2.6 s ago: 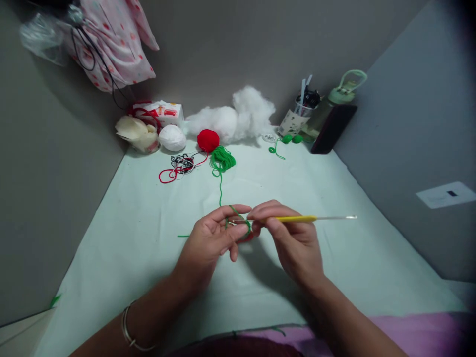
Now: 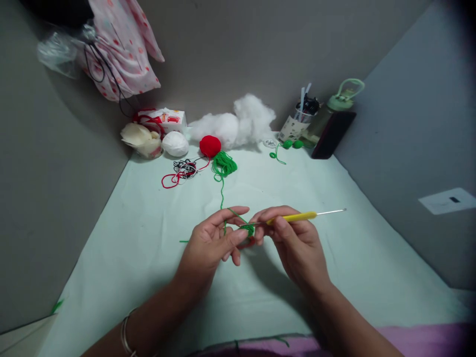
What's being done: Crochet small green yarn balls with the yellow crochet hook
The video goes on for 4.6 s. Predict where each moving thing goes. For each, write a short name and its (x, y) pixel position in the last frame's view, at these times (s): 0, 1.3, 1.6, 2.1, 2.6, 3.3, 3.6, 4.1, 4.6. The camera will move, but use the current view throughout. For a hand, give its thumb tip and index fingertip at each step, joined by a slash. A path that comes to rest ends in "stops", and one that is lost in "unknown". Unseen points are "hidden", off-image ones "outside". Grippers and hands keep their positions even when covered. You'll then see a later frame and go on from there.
yellow crochet hook: (297, 217) (298, 278) (301, 235) (309, 226) (299, 227) (305, 222) (309, 232) (306, 264) (303, 245)
small green crochet piece: (248, 230) (247, 230) (248, 231) (238, 223) (244, 228) (246, 231) (244, 231) (245, 228) (243, 227)
left hand: (251, 227)/(248, 212) (252, 228)/(254, 211) (255, 232)/(250, 206) (244, 219)/(243, 211) (250, 231)/(246, 213) (248, 229)/(246, 214) (247, 230)/(246, 214) (249, 225)/(247, 208) (250, 225)/(249, 210)
right hand: (273, 217)/(260, 221) (256, 243)/(243, 236) (269, 226)/(256, 227) (277, 221)/(266, 221) (268, 225)/(258, 224) (282, 222)/(267, 224) (280, 228)/(264, 228) (263, 239)/(251, 232) unknown

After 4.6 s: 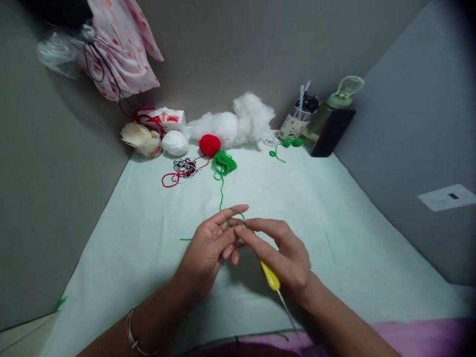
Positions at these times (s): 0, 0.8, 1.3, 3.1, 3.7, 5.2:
yellow crochet hook: (302, 241) (297, 215) (294, 223) (275, 275) (292, 228) (309, 258)
left hand: (250, 222)/(248, 207) (252, 229)/(252, 204) (252, 229)/(248, 209) (255, 227)/(251, 208) (250, 226)/(245, 205) (243, 229)/(242, 208)

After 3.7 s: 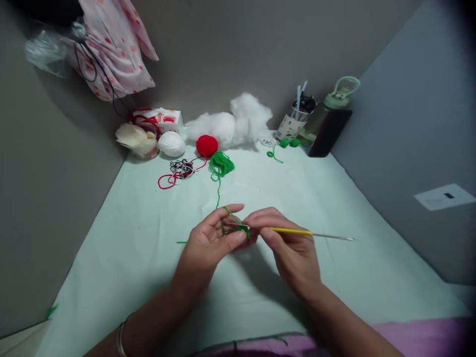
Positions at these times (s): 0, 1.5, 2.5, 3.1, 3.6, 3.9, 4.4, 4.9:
yellow crochet hook: (291, 231) (308, 263) (297, 220) (301, 217) (286, 285) (312, 232) (279, 283) (297, 229)
left hand: (248, 229)/(243, 207) (241, 232)/(240, 210) (247, 227)/(245, 219) (248, 227)/(240, 208) (251, 235)/(238, 206) (248, 226)/(243, 208) (253, 228)/(249, 213) (250, 230)/(247, 215)
right hand: (259, 227)/(248, 225) (267, 251)/(246, 245) (273, 219)/(260, 217) (276, 221)/(264, 223) (251, 245)/(237, 241) (277, 229)/(264, 226) (252, 244)/(237, 239) (261, 226)/(253, 225)

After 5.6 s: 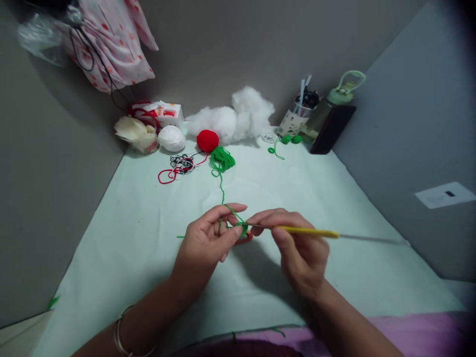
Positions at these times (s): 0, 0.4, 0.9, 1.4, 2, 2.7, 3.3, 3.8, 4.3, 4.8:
yellow crochet hook: (309, 232) (309, 263) (309, 237) (299, 239) (295, 222) (293, 221) (307, 239) (315, 236) (283, 268) (298, 220)
right hand: (272, 227)/(259, 225) (265, 245)/(248, 240) (271, 228)/(257, 224) (257, 230)/(245, 226) (265, 221)/(256, 219) (265, 221)/(257, 220) (269, 232)/(254, 230) (272, 227)/(259, 221) (252, 237)/(243, 227) (268, 218)/(258, 217)

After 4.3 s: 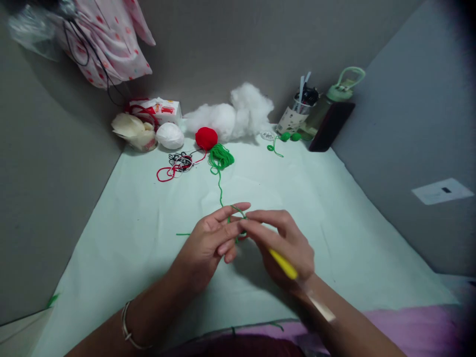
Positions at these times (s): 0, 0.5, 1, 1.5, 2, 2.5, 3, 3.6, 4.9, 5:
yellow crochet hook: (283, 264) (298, 216) (297, 212) (288, 206) (297, 206) (310, 232) (315, 232) (295, 238) (268, 274) (273, 268)
left hand: (249, 218)/(249, 205) (250, 223)/(248, 205) (250, 222)/(242, 194) (250, 222)/(245, 205) (245, 219)/(242, 203) (243, 220)/(242, 201) (246, 216)/(247, 202) stops
right hand: (252, 233)/(242, 224) (267, 215)/(258, 214) (271, 214)/(260, 215) (270, 209)/(259, 214) (276, 206)/(263, 210) (270, 226)/(256, 223) (273, 225)/(261, 219) (263, 224)/(251, 216) (247, 237)/(235, 229) unknown

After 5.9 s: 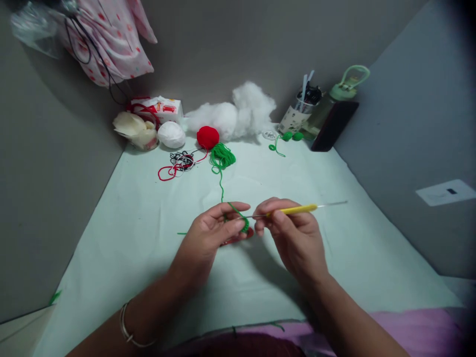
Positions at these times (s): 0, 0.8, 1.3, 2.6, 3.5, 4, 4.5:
yellow crochet hook: (297, 209) (315, 242) (316, 224) (302, 209) (308, 259) (315, 226) (306, 221)
left hand: (248, 217)/(248, 208) (249, 220)/(246, 204) (247, 216)/(246, 200) (247, 223)/(247, 204) (247, 221)/(241, 198) (245, 215)/(246, 200) (253, 220)/(250, 200)
right hand: (272, 211)/(261, 212) (271, 233)/(255, 228) (278, 221)/(265, 217) (278, 209)/(265, 213) (264, 240)/(246, 234) (279, 222)/(265, 219) unknown

